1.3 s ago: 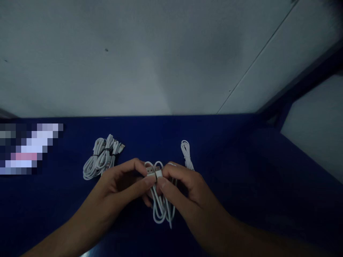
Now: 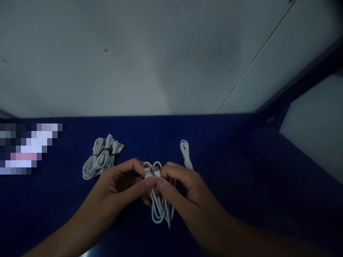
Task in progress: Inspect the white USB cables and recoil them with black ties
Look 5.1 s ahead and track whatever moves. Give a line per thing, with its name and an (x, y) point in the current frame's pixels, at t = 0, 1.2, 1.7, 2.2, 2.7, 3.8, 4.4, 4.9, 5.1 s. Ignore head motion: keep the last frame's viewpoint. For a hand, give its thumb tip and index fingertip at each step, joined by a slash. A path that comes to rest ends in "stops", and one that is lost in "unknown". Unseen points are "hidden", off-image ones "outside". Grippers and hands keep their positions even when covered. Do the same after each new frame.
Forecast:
white USB cable: (160, 194) (160, 194) (160, 194) (161, 195) (160, 190) (157, 191) (152, 187) (155, 180) (154, 176)
left hand: (158, 183)/(151, 189) (161, 185)/(153, 189) (159, 185)/(153, 189) (156, 186)/(151, 191) (152, 172)/(150, 193) (149, 174)/(154, 192) (143, 166)/(154, 170) (142, 164)/(148, 169) (143, 166)/(149, 163)
right hand: (154, 178)/(157, 204) (155, 179)/(158, 205) (156, 178)/(159, 203) (155, 175)/(158, 199) (162, 166)/(161, 193) (163, 166)/(160, 200) (156, 167)/(156, 191) (161, 163)/(168, 179) (165, 158)/(167, 173)

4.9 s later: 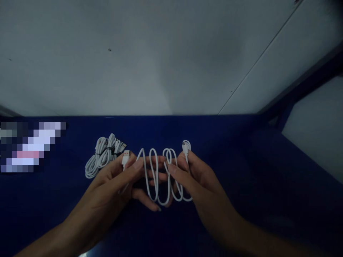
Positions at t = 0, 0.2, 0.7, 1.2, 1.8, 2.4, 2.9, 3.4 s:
white USB cable: (159, 176) (158, 173) (155, 172) (156, 166) (160, 164) (162, 162) (161, 164) (158, 169)
left hand: (146, 161)/(151, 166) (147, 163)/(152, 161) (139, 157)/(157, 151) (133, 149)/(153, 153) (139, 151)/(153, 153) (139, 152)/(154, 155) (136, 153)/(150, 153) (148, 163)/(151, 168)
right hand: (165, 160)/(172, 176) (169, 155)/(170, 170) (170, 153)/(156, 162) (174, 145)/(156, 154) (181, 145)/(166, 151) (184, 142)/(173, 149) (182, 146)/(170, 152) (177, 145)/(159, 157)

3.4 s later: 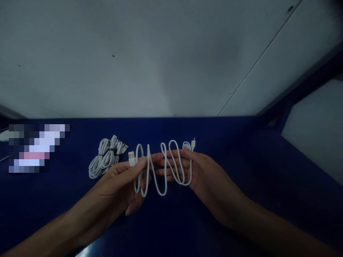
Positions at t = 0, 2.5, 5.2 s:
white USB cable: (161, 168) (156, 158) (155, 160)
right hand: (178, 146)/(161, 156) (184, 145)/(169, 146) (188, 141)/(171, 146)

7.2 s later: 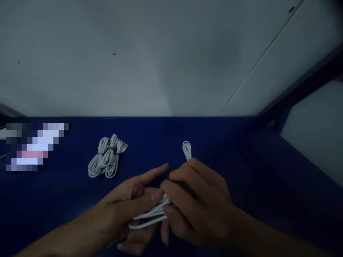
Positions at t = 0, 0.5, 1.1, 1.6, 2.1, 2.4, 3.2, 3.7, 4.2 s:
white USB cable: (159, 208) (165, 196) (163, 192) (164, 194) (161, 193) (162, 194) (164, 199) (164, 201) (166, 197)
left hand: (164, 187)/(171, 170) (158, 186)/(166, 180) (164, 202)/(170, 211) (163, 205)/(172, 208) (161, 211)/(169, 201) (153, 209)/(162, 189) (168, 207)/(173, 224) (158, 197)/(163, 223) (163, 201)/(168, 215)
right hand: (168, 199)/(165, 197) (173, 176)/(177, 196) (169, 176)/(180, 200) (172, 175)/(188, 202) (165, 181)/(178, 203) (163, 178)/(177, 199) (169, 176)/(181, 203) (167, 180)/(176, 200) (165, 179)/(181, 206)

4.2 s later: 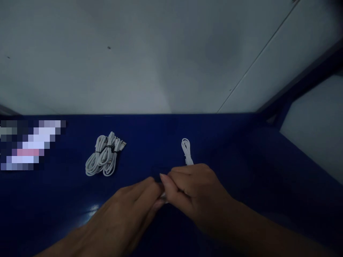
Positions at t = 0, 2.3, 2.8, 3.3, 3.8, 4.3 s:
white USB cable: (163, 196) (165, 195) (132, 149) (139, 157) (150, 168) (155, 171)
black twist tie: hidden hidden (158, 171) (160, 172) (162, 158) (155, 173)
left hand: (161, 200)/(166, 214) (152, 205)/(159, 203) (135, 150)/(136, 176) (143, 160)/(134, 181) (142, 174)/(143, 189) (136, 180)/(145, 194)
right hand: (163, 176)/(179, 204) (163, 177)/(177, 197) (163, 179)/(161, 175) (165, 170)/(164, 175) (168, 164)/(168, 173) (162, 174)/(160, 181)

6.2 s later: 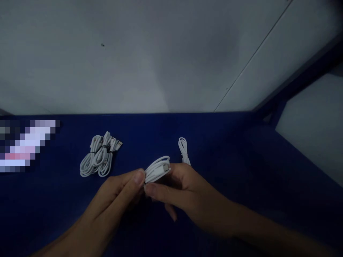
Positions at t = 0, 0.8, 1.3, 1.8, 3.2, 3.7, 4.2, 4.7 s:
white USB cable: (147, 177) (151, 170) (145, 187) (148, 176) (149, 180) (147, 185) (150, 175) (146, 173)
black twist tie: (145, 181) (152, 179) (149, 180) (155, 182) (150, 181) (150, 176) (153, 176) (150, 172)
left hand: (139, 176)/(144, 186) (148, 176)/(155, 185) (148, 170)/(148, 146) (154, 180)/(155, 168) (154, 175)/(148, 169) (150, 172)/(154, 172) (151, 177)/(149, 193) (146, 169)/(155, 167)
right hand: (139, 194)/(142, 192) (151, 184)/(151, 192) (157, 183)/(157, 204) (156, 182)/(165, 195) (157, 179)/(161, 201) (154, 176)/(155, 192) (154, 177)/(157, 191) (154, 179)/(152, 177)

